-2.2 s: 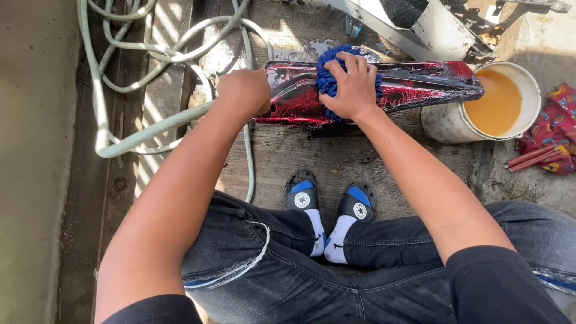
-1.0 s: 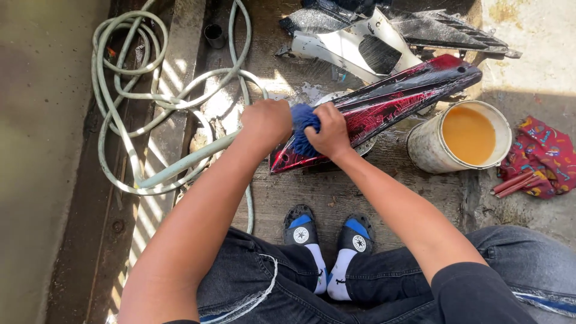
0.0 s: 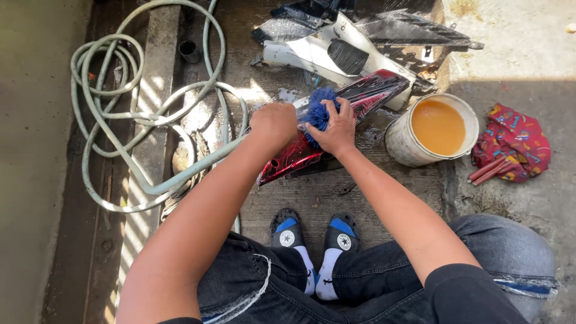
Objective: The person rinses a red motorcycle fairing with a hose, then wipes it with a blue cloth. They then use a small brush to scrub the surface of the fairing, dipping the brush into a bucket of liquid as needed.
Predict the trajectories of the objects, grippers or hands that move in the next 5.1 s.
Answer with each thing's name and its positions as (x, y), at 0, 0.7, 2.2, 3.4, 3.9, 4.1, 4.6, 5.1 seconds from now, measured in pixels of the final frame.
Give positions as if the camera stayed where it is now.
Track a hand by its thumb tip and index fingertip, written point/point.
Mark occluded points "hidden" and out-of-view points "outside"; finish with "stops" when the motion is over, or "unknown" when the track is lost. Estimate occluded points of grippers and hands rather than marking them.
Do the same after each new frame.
red and black motorcycle fairing: (351, 108) (301, 135) (323, 117) (328, 121) (326, 122) (332, 114) (315, 130) (320, 123)
blue shaggy cloth: (319, 112) (319, 113) (425, 132) (256, 132) (254, 126) (261, 135) (371, 99) (357, 92)
left hand: (283, 118)/(283, 122) (231, 109)/(222, 109) (291, 177)/(293, 129) (250, 152)/(250, 145) (245, 149)/(247, 150) (255, 153)/(235, 135) (285, 167)/(253, 127) (290, 166)/(256, 123)
right hand: (307, 127)/(322, 104) (308, 128)/(322, 107) (412, 130)/(419, 117) (246, 145)/(247, 129) (244, 141)/(247, 125) (258, 152)/(257, 133) (367, 90)/(379, 82) (347, 94)/(360, 82)

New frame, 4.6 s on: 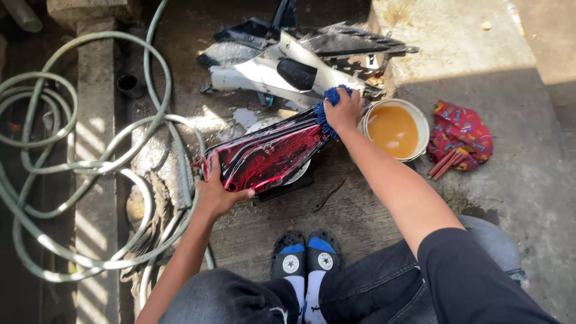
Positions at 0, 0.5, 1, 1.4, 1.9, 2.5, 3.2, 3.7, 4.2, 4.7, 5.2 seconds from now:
red and black motorcycle fairing: (281, 150) (284, 142) (279, 142) (296, 129) (276, 152) (290, 133) (233, 126) (261, 140) (274, 124) (243, 142) (306, 127)
blue shaggy cloth: (331, 108) (318, 104) (294, 115) (223, 148) (271, 121) (219, 174) (298, 91) (269, 116) (188, 143) (259, 125) (260, 130)
left hand: (256, 192)/(216, 154) (261, 190)/(218, 149) (262, 184)/(217, 144) (254, 185)/(225, 161) (249, 173)/(201, 155) (202, 140)/(211, 156) (211, 113)/(205, 137) (219, 174)/(201, 171) (209, 172)/(174, 158) (197, 181)/(174, 163) (257, 179)/(235, 122)
right hand: (326, 101)/(337, 91) (308, 107)/(319, 93) (286, 122)/(293, 107) (217, 165)/(216, 145) (265, 126)/(271, 111) (213, 193)/(211, 172) (299, 69)/(304, 73) (265, 104)/(272, 105) (187, 150)/(174, 127) (270, 133)/(262, 123) (266, 147)/(252, 126)

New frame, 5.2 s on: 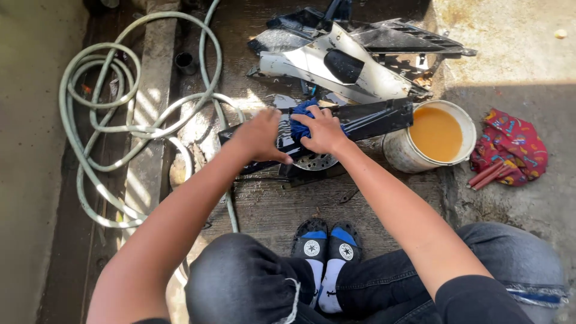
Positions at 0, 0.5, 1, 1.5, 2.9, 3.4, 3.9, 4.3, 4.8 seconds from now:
red and black motorcycle fairing: (347, 124) (311, 127) (312, 128) (315, 130) (319, 116) (322, 126) (318, 128) (325, 121) (321, 121)
blue shaggy cloth: (302, 121) (336, 110) (354, 100) (376, 111) (450, 124) (456, 125) stops
small dark brush: (349, 195) (349, 195) (349, 195) (349, 195) (349, 195) (345, 197) (355, 192) (474, 84) (422, 123)
left hand: (295, 166)/(280, 110) (308, 158)/(304, 129) (309, 158)/(306, 131) (312, 159)/(308, 131) (306, 151)/(299, 125) (310, 163)/(306, 130) (311, 161)/(307, 129) (312, 157)/(313, 125) (311, 156)/(307, 124)
right hand: (306, 138)/(294, 116) (335, 116)/(340, 107) (333, 126)/(344, 104) (369, 104)/(380, 93) (435, 130)/(434, 124) (360, 188)/(354, 185) (365, 193)/(360, 186) (486, 77)/(486, 70) (414, 138)/(420, 128)

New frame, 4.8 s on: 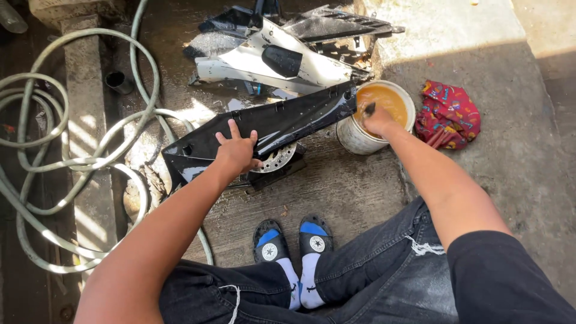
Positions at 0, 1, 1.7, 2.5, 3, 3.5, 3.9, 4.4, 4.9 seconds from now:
red and black motorcycle fairing: (265, 128) (239, 118) (253, 82) (265, 131) (258, 132) (251, 133) (255, 136) stops
small dark brush: (369, 110) (378, 107) (379, 104) (380, 97) (303, 106) (272, 128) (299, 115) (307, 106) (308, 102)
left hand: (262, 164)/(253, 133) (212, 109)/(217, 109) (224, 85)/(226, 71) (281, 146)/(255, 111) (266, 164)/(268, 143) stops
right hand: (361, 126)/(366, 116) (370, 117)/(370, 113) (373, 113)/(378, 115) (379, 96)/(383, 97) (308, 112)/(302, 103) (273, 133)/(268, 127) (293, 118)/(289, 111) (303, 113)/(303, 106) (310, 105)/(309, 102)

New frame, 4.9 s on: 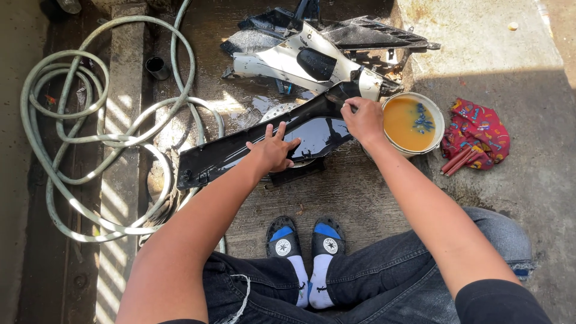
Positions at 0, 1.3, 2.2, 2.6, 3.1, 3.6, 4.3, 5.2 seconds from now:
small dark brush: (342, 103) (343, 117) (372, 97) (370, 99) (350, 98) (336, 105) (328, 113) (322, 111)
right hand: (346, 106)/(344, 103) (342, 120)/(343, 123) (369, 103)/(369, 108) (369, 101)/(368, 104) (361, 104)/(354, 99) (346, 112)/(341, 107) (340, 119)/(333, 117) (323, 109)/(320, 109)

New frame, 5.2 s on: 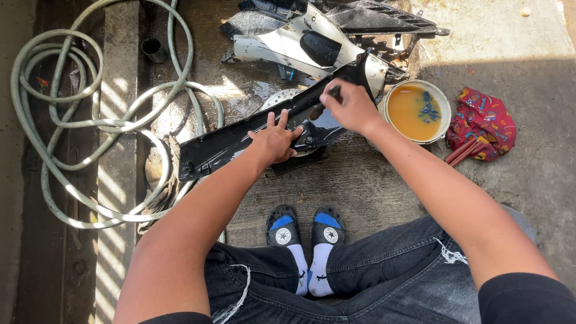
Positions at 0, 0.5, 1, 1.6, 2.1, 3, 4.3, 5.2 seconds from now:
red and black motorcycle fairing: (292, 115) (292, 114) (292, 114) (292, 114) (294, 115) (292, 116) (291, 117) (272, 130)
small dark brush: (325, 102) (327, 120) (321, 118) (334, 116) (351, 101) (365, 80) (390, 99) (347, 98)
left hand: (295, 152)/(300, 128) (295, 152)/(301, 128) (295, 152)/(301, 129) (295, 152)/(302, 128) (295, 151)/(301, 127) (295, 151)/(302, 127) (296, 152)/(300, 128) (283, 149)/(295, 136)
right hand: (326, 99)/(323, 99) (325, 115)/(322, 123) (319, 116)/(318, 120) (336, 108)/(332, 115) (352, 91)/(349, 96) (364, 84)/(366, 87) (393, 94)/(389, 95) (340, 100)/(338, 95)

